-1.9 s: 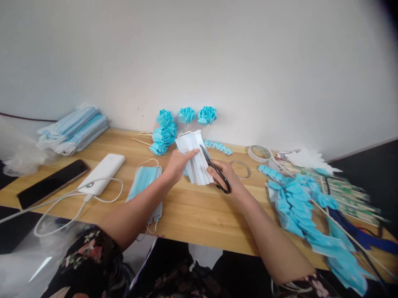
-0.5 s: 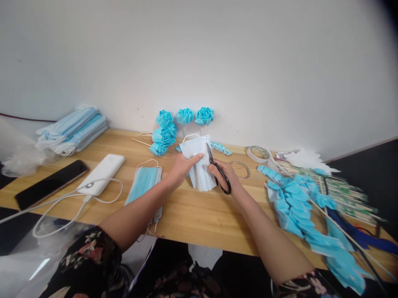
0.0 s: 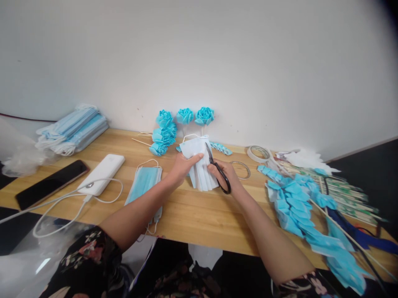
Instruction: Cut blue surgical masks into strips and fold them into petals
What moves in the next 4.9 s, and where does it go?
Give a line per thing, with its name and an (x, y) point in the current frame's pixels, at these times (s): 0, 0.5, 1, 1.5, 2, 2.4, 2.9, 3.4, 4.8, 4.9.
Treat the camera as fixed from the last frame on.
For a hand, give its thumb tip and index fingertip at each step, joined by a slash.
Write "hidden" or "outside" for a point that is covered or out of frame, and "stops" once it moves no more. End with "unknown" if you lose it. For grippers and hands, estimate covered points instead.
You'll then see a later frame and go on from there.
surgical mask, white side up: (199, 164) (199, 164) (198, 162) (194, 165) (196, 165) (196, 166) (198, 169) (198, 170) (208, 153) (208, 149)
black scissors: (215, 167) (215, 167) (215, 167) (211, 169) (210, 169) (211, 169) (213, 168) (213, 168) (231, 158) (233, 157)
left hand: (203, 154)/(200, 150) (203, 154)/(200, 151) (199, 149)/(198, 147) (199, 150)/(195, 149) (200, 150)/(197, 148) (200, 151)/(197, 149) (203, 155)/(200, 153) (204, 156)/(200, 153) (208, 163)/(205, 160) (205, 158)/(202, 155)
right hand: (207, 165)/(213, 173) (207, 165)/(214, 173) (207, 166)/(214, 174) (202, 169)/(207, 175) (203, 168)/(210, 177) (205, 169)/(206, 175) (205, 166)/(209, 173) (205, 166)/(209, 173) (226, 152)/(223, 163) (228, 150)/(222, 157)

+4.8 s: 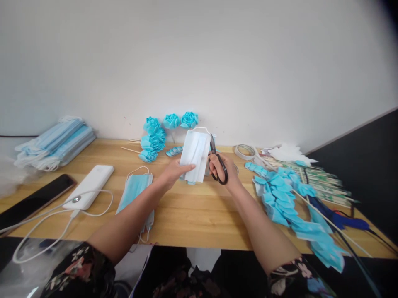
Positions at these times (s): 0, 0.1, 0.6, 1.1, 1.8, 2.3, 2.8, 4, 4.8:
surgical mask, white side up: (195, 156) (195, 151) (172, 140) (184, 147) (203, 166) (205, 160) (200, 165) (188, 156) (189, 151)
black scissors: (216, 158) (218, 158) (209, 167) (237, 151) (223, 156) (231, 153) (225, 155) (220, 157) (222, 155)
left hand: (196, 165)/(194, 162) (192, 160)/(190, 158) (166, 141)/(164, 138) (172, 144)/(170, 141) (193, 159)/(193, 154) (194, 161)/(193, 166) (196, 162)/(193, 165) (174, 145)/(176, 144) (186, 155)/(190, 151)
right hand: (210, 153)/(210, 163) (213, 151)/(209, 159) (205, 167)/(194, 165) (230, 153)/(223, 146) (211, 158)/(211, 151) (219, 153)/(220, 145) (214, 155)/(214, 148) (208, 161)/(207, 150) (210, 158)/(212, 143)

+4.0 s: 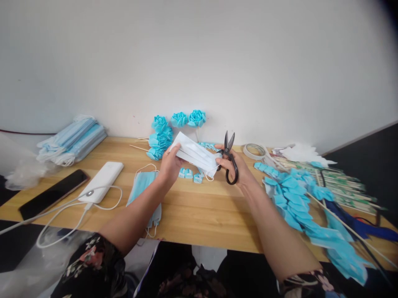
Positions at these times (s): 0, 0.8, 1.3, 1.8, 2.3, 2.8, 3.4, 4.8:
surgical mask, white side up: (195, 154) (196, 149) (180, 147) (170, 144) (183, 147) (178, 145) (167, 143) (177, 147)
black scissors: (228, 156) (231, 154) (222, 158) (218, 160) (222, 159) (226, 157) (222, 157) (207, 166)
left hand: (181, 143)/(183, 143) (194, 153)/(197, 150) (187, 147)/(188, 149) (171, 140)/(176, 134) (184, 146)/(193, 150) (180, 143)/(187, 140) (170, 141)/(176, 136) (179, 143)/(192, 141)
right hand: (216, 160)/(215, 148) (218, 157)/(221, 142) (211, 161)/(210, 148) (212, 157)/(206, 154) (209, 159)/(212, 152) (215, 157)/(217, 150) (216, 153)/(210, 150) (200, 163)/(194, 162)

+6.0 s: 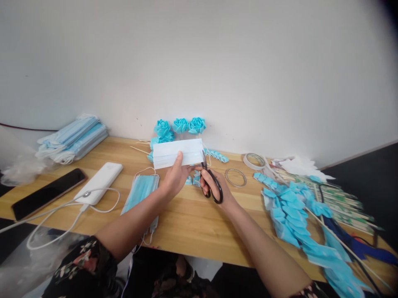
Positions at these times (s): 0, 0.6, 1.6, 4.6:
left hand: (181, 150)/(195, 146) (180, 150)/(193, 145) (181, 151)/(192, 145) (190, 155)/(200, 155)
right hand: (202, 170)/(194, 171) (202, 170)/(195, 170) (202, 170)/(195, 170) (205, 169)/(206, 181)

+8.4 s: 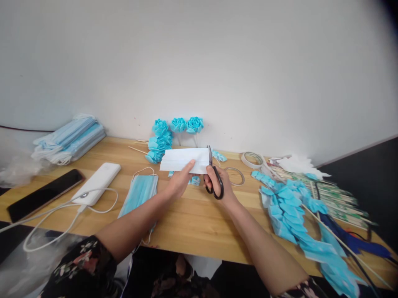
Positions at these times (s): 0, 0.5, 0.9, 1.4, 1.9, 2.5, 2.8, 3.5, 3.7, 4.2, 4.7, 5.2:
surgical mask, white side up: (185, 160) (185, 160) (180, 156) (171, 148) (165, 142) (172, 144) (174, 146) stops
black scissors: (212, 170) (212, 170) (210, 171) (205, 174) (199, 177) stops
left hand: (194, 159)/(198, 157) (194, 159)/(198, 157) (192, 155)/(194, 151) (187, 152)/(182, 140) (180, 145)/(177, 138) (185, 150)/(182, 142) (187, 151)/(184, 143) (186, 150)/(185, 147) stops
right hand: (207, 166)/(207, 179) (207, 166)/(207, 178) (203, 168)/(203, 175) (197, 173)/(193, 171) (192, 179)/(189, 178) stops

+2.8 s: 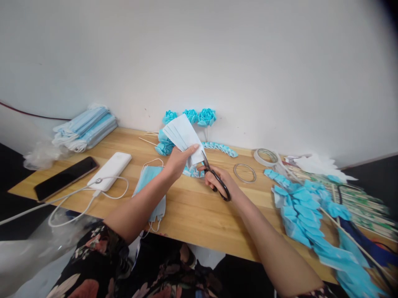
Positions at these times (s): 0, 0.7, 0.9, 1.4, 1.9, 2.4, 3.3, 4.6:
left hand: (199, 144)/(194, 135) (197, 143)/(196, 140) (198, 143)/(195, 141) (196, 142)/(194, 140) (195, 141)/(193, 139) (197, 143)/(194, 141) (203, 149)/(200, 146) (202, 148)/(199, 146)
right hand: (203, 172)/(199, 172) (205, 171)/(199, 171) (205, 171)/(199, 172) (204, 171)/(199, 171) (204, 172)/(200, 172) (204, 171)/(200, 171) (206, 170)/(205, 177) (206, 170)/(204, 174)

